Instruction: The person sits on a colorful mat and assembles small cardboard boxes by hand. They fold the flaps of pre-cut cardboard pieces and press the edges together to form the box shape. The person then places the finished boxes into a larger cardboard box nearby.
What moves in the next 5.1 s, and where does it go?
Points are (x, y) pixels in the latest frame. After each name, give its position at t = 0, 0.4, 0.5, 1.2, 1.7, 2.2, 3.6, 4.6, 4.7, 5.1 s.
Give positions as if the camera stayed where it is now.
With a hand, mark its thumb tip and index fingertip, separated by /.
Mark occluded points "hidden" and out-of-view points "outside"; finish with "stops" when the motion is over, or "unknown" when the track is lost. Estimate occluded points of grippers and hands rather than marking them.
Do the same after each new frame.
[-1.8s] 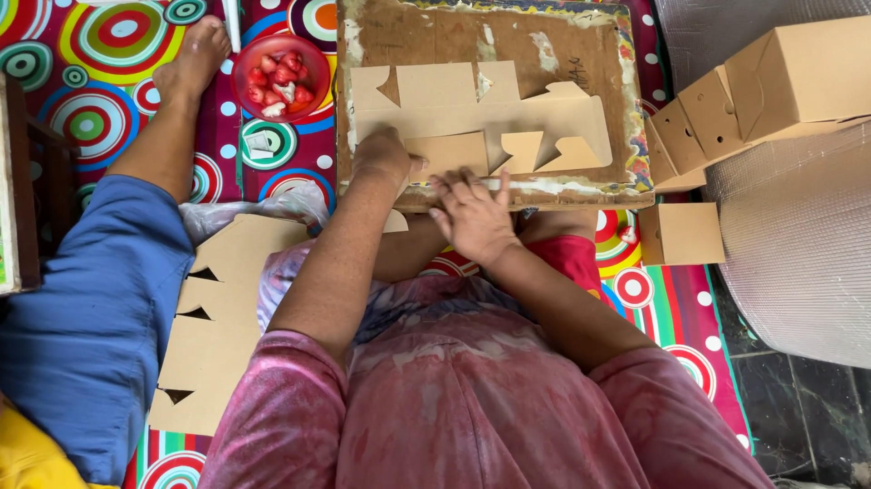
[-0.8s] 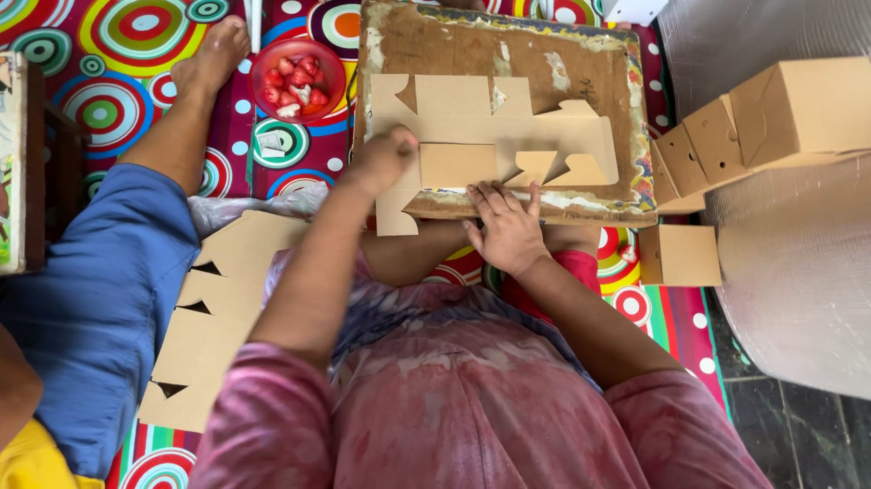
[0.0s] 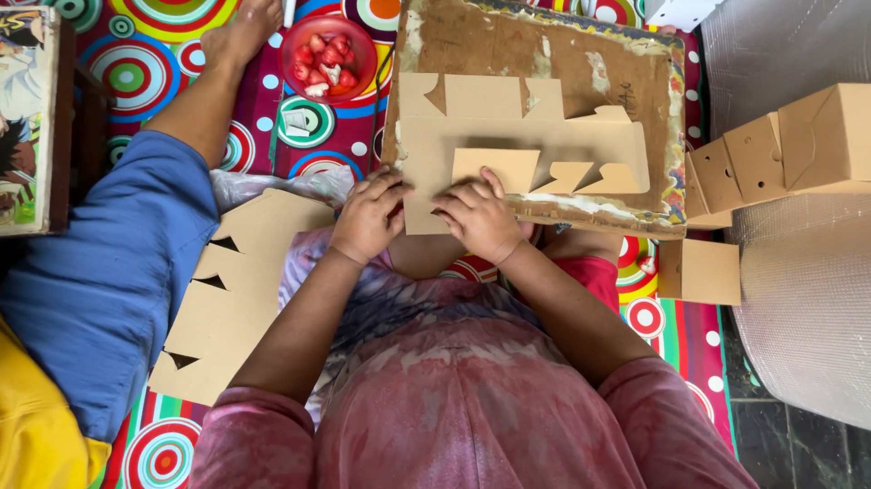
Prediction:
brown die-cut cardboard box blank: (517, 137) (519, 133) (519, 134) (517, 135) (515, 134) (512, 129) (509, 117) (516, 141) (519, 137) (514, 132)
left hand: (405, 211)/(412, 187) (408, 195)/(410, 183) (410, 192)/(408, 182) (413, 175)/(371, 137) (416, 171)/(373, 147) (420, 172)/(378, 144) (400, 79)/(384, 71) (435, 210)/(431, 212) (450, 218)/(445, 213) (468, 249)/(461, 228)
right hand: (435, 214)/(434, 200) (437, 208)/(435, 187) (433, 200)/(439, 187) (428, 187)/(434, 177) (417, 211)/(413, 187) (429, 224)/(439, 186) (459, 230)/(461, 198) (493, 261)/(498, 241) (495, 256)/(503, 234) (502, 232)/(495, 226)

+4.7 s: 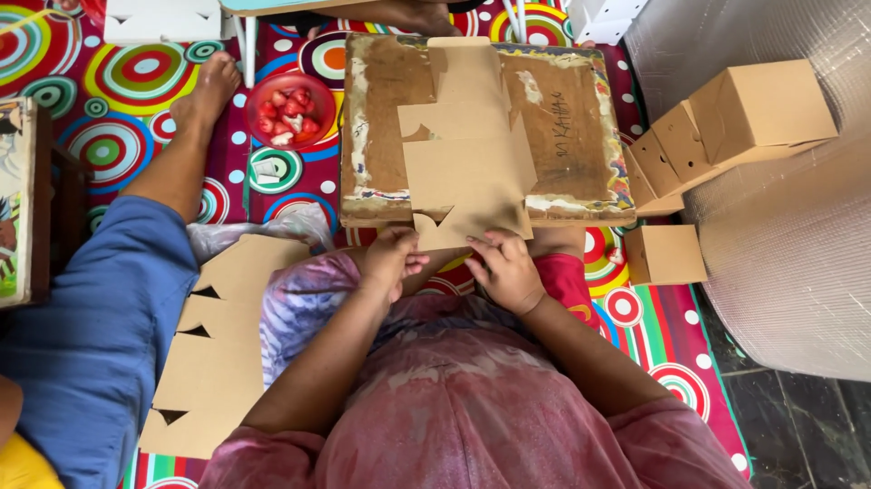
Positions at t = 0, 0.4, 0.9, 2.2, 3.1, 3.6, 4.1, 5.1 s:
brown die-cut cardboard box blank: (467, 149) (459, 145) (398, 171) (395, 177) (396, 176) (394, 166) (403, 168) (411, 165)
left hand: (418, 233)/(413, 229) (437, 258)/(428, 240) (439, 245)/(459, 232) (475, 196)/(471, 189) (482, 198)/(467, 184) (477, 193)/(472, 180) (401, 252)/(407, 202) (428, 198)/(420, 197)
right hand: (463, 261)/(466, 239) (465, 237)/(458, 232) (498, 228)/(490, 218) (482, 224)/(483, 206) (489, 229)/(500, 199) (501, 224)/(509, 196) (464, 233)/(460, 208) (476, 203)/(486, 197)

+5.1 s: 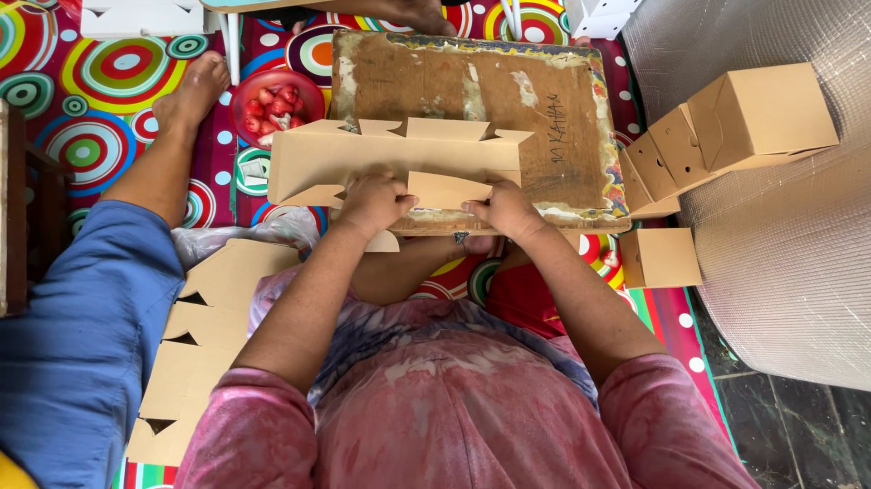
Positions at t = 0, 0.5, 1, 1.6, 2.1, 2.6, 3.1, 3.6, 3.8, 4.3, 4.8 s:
brown die-cut cardboard box blank: (397, 164) (399, 165) (373, 169) (388, 157) (391, 153) (395, 153) (401, 141) (401, 140) (399, 143) (401, 149) (449, 150)
left hand: (415, 199)/(407, 197) (412, 196)/(403, 183) (394, 185)/(378, 170) (410, 183)/(410, 169) (322, 238)/(318, 217) (371, 222)/(366, 194) (391, 224)/(378, 186) (402, 220)/(380, 177) (403, 222)/(381, 180) (395, 225)/(378, 184) (334, 182)/(326, 175)
right hand: (464, 205)/(475, 198) (437, 230)/(438, 200) (413, 228)/(424, 204) (440, 234)/(442, 200) (382, 213)/(379, 193) (384, 198)/(399, 188) (388, 182)/(399, 166) (394, 177)/(400, 152) (393, 208)/(389, 183) (400, 215)/(393, 189) (457, 211)/(455, 191)

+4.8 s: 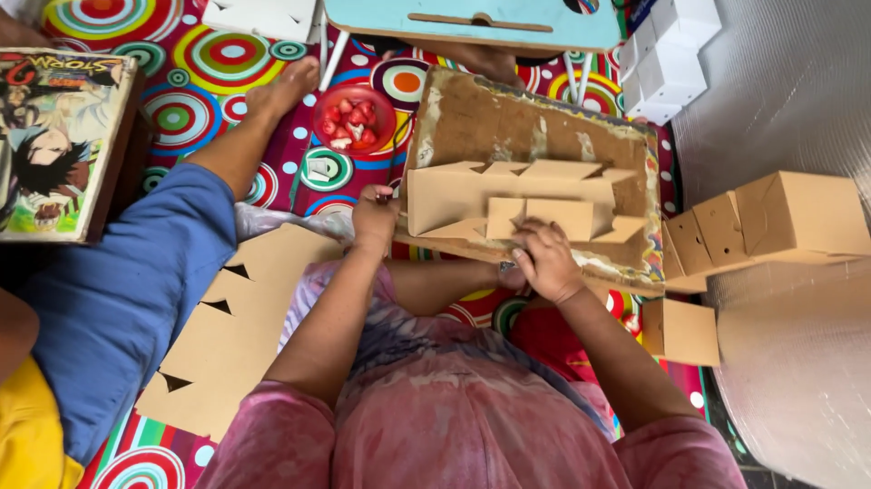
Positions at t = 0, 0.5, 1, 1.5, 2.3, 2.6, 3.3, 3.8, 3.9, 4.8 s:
brown die-cut cardboard box blank: (514, 194) (523, 194) (522, 173) (532, 153) (533, 159) (535, 157) (537, 155) (517, 173) (519, 182) (496, 188)
left hand: (397, 200)/(391, 193) (414, 198)/(412, 197) (484, 266)/(477, 266) (495, 251)/(495, 241) (500, 261)/(505, 231) (499, 260)/(504, 233) (492, 253)/(489, 222) (501, 279)/(501, 242) (499, 280)/(499, 245) (514, 224)/(518, 205)
right hand: (510, 251)/(511, 232) (487, 262)/(486, 243) (510, 280)/(515, 266) (523, 245)/(525, 245) (516, 263)/(518, 238) (517, 265)/(523, 240) (573, 240)/(594, 225) (543, 239)/(550, 240) (520, 260)/(528, 256) (590, 252)/(596, 244)

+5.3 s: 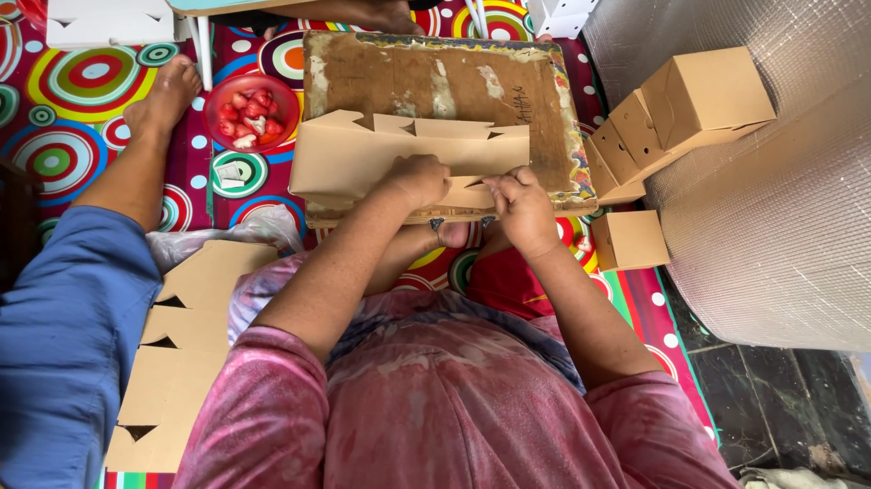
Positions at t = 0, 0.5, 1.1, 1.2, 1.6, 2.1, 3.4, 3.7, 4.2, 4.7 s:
brown die-cut cardboard box blank: (411, 159) (403, 159) (415, 173) (416, 173) (419, 174) (423, 205) (424, 140) stops
left hand: (444, 185)/(447, 188) (440, 190)/(446, 196) (454, 189)/(460, 186) (458, 191)/(459, 191) (472, 193)/(460, 195) (478, 212)/(468, 209) (465, 179)/(455, 183) (465, 176)/(456, 181) (469, 168)/(461, 173) (460, 177)/(454, 181)
right hand: (491, 186)/(488, 185) (523, 201)/(550, 176) (492, 199)/(496, 193) (492, 198)/(495, 194) (514, 196)/(516, 195) (502, 215)/(503, 208) (497, 178)/(497, 175) (497, 179)/(497, 177) (508, 180)/(510, 183) (498, 179)/(498, 179)

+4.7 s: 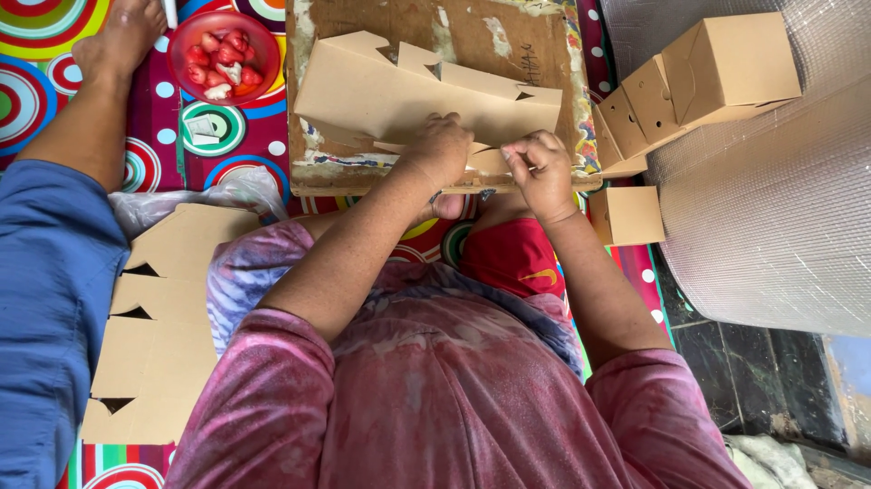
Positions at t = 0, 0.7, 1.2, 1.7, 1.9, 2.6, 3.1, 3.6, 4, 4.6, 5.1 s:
brown die-cut cardboard box blank: (426, 101) (432, 104) (443, 92) (460, 92) (469, 96) (437, 95) (435, 97) (437, 97) (438, 97) (445, 99) (434, 88)
left hand: (463, 147)/(456, 151) (402, 168)/(393, 122) (439, 151)/(435, 151) (446, 147)/(449, 152) (455, 147)/(453, 150) (450, 148)/(452, 150) (462, 148)/(461, 153) (460, 150)/(470, 150) (465, 153)/(470, 154) (463, 172)/(471, 148) (451, 141)/(476, 128)
right hand: (504, 151)/(505, 150) (499, 153)/(497, 150) (497, 151)/(495, 150) (497, 153)/(490, 143) (500, 150)/(489, 145) (502, 152)/(507, 148) (493, 155)/(503, 161) (489, 152)/(494, 154) (487, 147)/(479, 145) (484, 150)/(500, 150) (480, 150)/(487, 156)

